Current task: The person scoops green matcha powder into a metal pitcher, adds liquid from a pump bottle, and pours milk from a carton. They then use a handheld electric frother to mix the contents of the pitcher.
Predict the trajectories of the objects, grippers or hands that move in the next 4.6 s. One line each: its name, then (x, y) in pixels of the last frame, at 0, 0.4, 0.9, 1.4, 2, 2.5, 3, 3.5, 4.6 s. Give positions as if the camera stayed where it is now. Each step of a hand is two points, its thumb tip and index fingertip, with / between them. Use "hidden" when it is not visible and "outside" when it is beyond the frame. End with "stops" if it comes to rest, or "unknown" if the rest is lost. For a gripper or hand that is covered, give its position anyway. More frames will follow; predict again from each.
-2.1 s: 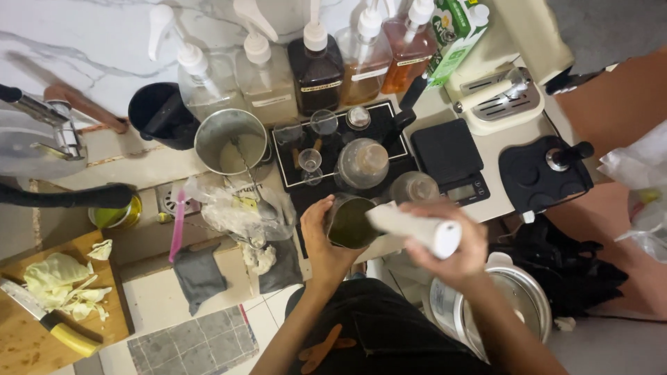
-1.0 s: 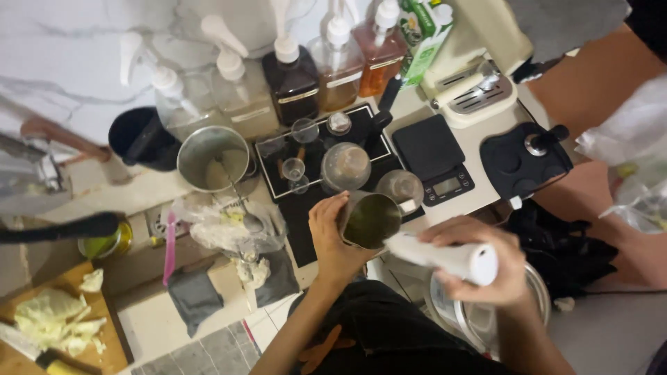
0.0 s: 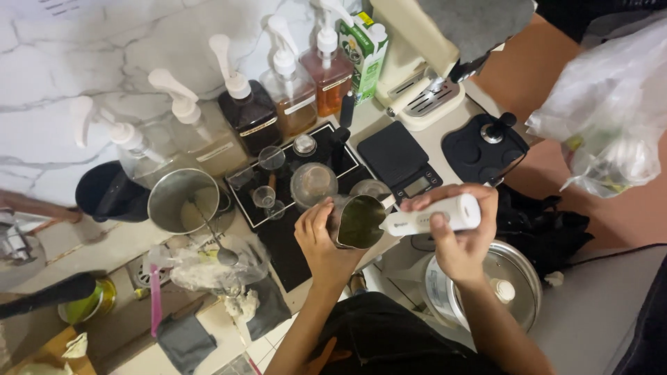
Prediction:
small steel milk pitcher: (359, 221) (353, 218) (358, 219) (359, 218) (361, 218) (365, 217) (363, 215) (363, 215) (312, 249)
white handheld electric frother: (429, 217) (424, 229) (436, 236) (432, 229) (429, 222) (446, 221) (443, 235) (440, 232) (343, 224)
left hand: (371, 232)/(329, 205) (369, 232)/(323, 202) (370, 226)/(329, 202) (372, 227)/(329, 202) (377, 232)/(333, 199) (377, 225)/(335, 198) (378, 228)/(334, 197) (377, 233)/(334, 197) (330, 266)/(288, 235)
right hand: (434, 213)/(455, 193) (428, 232)/(450, 210) (440, 241)/(469, 220) (431, 239)/(456, 219) (440, 221)/(463, 202) (458, 222)/(484, 204) (448, 232)/(473, 211) (435, 233)/(457, 212) (338, 232)/(347, 211)

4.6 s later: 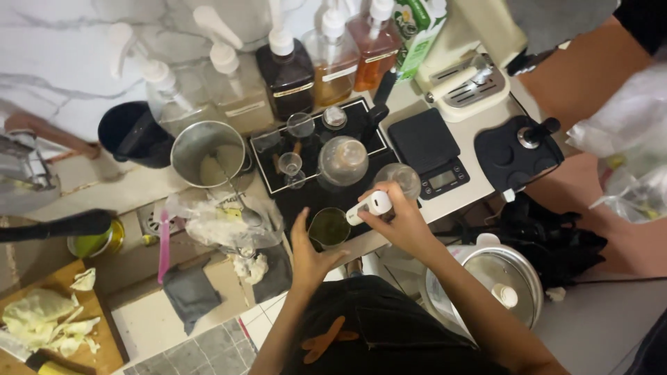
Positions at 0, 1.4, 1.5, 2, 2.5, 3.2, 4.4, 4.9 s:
small steel milk pitcher: (329, 228) (326, 225) (326, 227) (341, 229) (375, 217) (403, 212) stops
white handheld electric frother: (368, 207) (348, 219) (350, 220) (377, 249) (447, 258) (487, 281) (489, 280) (498, 274)
left hand: (345, 247)/(307, 210) (339, 260)/(306, 212) (341, 253)/(311, 208) (354, 243)/(322, 211) (385, 230)/(353, 194) (406, 220)/(387, 189) (399, 211)/(389, 187) (400, 215)/(395, 187)
right hand: (362, 215)/(373, 195) (344, 228)/(350, 206) (343, 229)/(348, 208) (371, 253)/(383, 229) (446, 269)/(483, 249) (487, 294)/(528, 287) (489, 291)/(532, 284) (497, 284)/(540, 278)

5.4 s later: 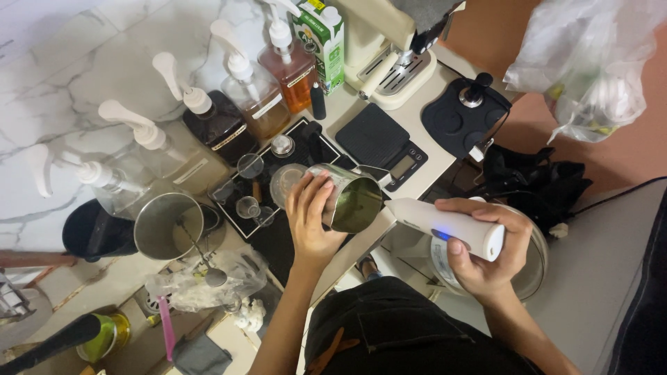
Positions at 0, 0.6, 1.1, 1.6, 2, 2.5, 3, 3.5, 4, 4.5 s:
white handheld electric frother: (445, 226) (443, 231) (431, 241) (434, 239) (442, 224) (443, 217) (442, 226) (428, 245) (436, 223) (433, 237)
right hand: (448, 235)/(482, 215) (449, 241)/(481, 220) (440, 254)/(468, 229) (441, 251)/(472, 226) (447, 237)/(481, 213) (447, 227)/(483, 208) (444, 239)/(480, 215) (437, 259)/(467, 230) (436, 237)/(475, 217) (433, 247)/(468, 225)

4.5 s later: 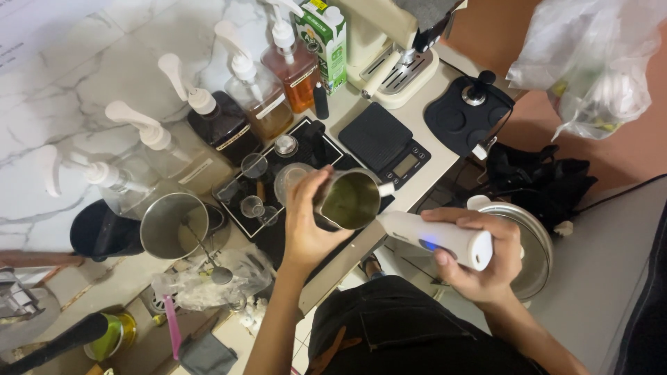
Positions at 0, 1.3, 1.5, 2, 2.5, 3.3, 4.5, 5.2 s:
small steel milk pitcher: (348, 200) (359, 251) (359, 248) (360, 229) (360, 226) (361, 223) (366, 233) (352, 218)
white handheld electric frother: (435, 236) (434, 245) (416, 263) (429, 233) (441, 241) (435, 246) (424, 245) (457, 225)
left hand: (360, 222)/(325, 172) (349, 289)/(369, 221) (353, 286)/(370, 218) (367, 261)/(350, 195) (369, 249)/(344, 197) (371, 249)/(346, 192) (376, 256)/(351, 206) (364, 234)/(329, 198)
right hand: (435, 247)/(470, 223) (425, 253)/(447, 223) (414, 270)/(435, 238) (418, 241)/(449, 211) (440, 249)/(473, 218) (439, 262)/(478, 229) (423, 247)/(453, 210) (476, 232)/(504, 203)

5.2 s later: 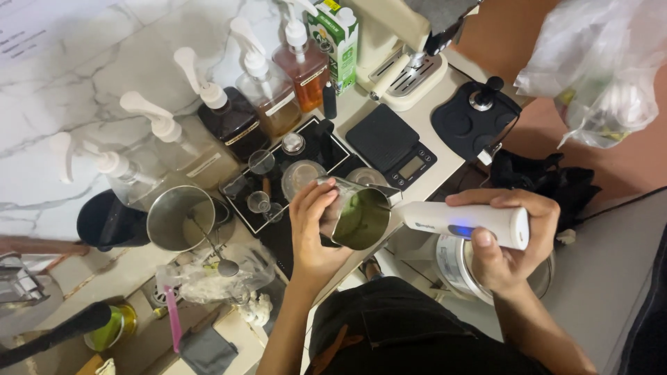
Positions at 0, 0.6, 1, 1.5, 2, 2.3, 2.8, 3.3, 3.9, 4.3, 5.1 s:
small steel milk pitcher: (356, 215) (356, 214) (352, 212) (352, 211) (350, 208) (346, 206) (349, 210) (350, 206) (280, 273) outside outside
white handheld electric frother: (461, 222) (459, 229) (454, 247) (451, 235) (457, 239) (459, 248) (452, 230) (472, 198) (401, 216) (302, 321) outside
left hand: (367, 231)/(335, 193) (367, 230)/(334, 192) (365, 226)/(329, 189) (364, 223)/(328, 188) (363, 225)/(326, 187) (353, 221)/(321, 186) (360, 224)/(325, 189) (353, 222)/(322, 189) (295, 273)/(237, 273) outside outside
right hand: (479, 229)/(507, 202) (471, 240)/(506, 212) (465, 253)/(498, 223) (466, 247)/(500, 221) (468, 252)/(509, 224) (474, 264)/(515, 233) (465, 241)/(496, 216) (515, 191)/(517, 178) (438, 208)/(435, 183) (321, 308)/(288, 261) outside

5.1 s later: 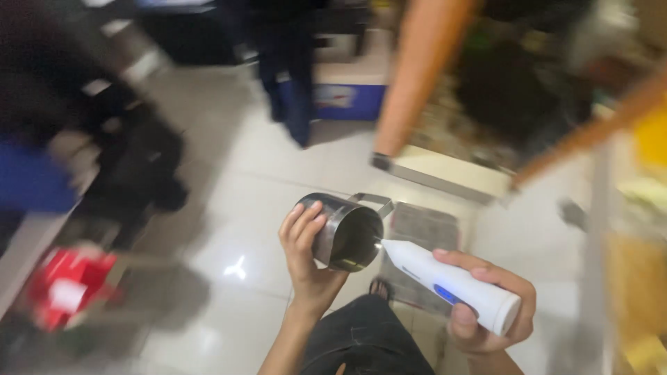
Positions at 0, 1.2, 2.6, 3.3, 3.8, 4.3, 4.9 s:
small steel milk pitcher: (345, 233) (60, 241) outside outside outside outside outside
white handheld electric frother: (450, 282) (49, 171) outside outside outside outside outside
left hand: (359, 246)/(322, 217) (95, 229)/(1, 261) outside outside outside outside outside
right hand: (468, 306)/(490, 271) (61, 180)/(33, 149) outside outside outside outside outside

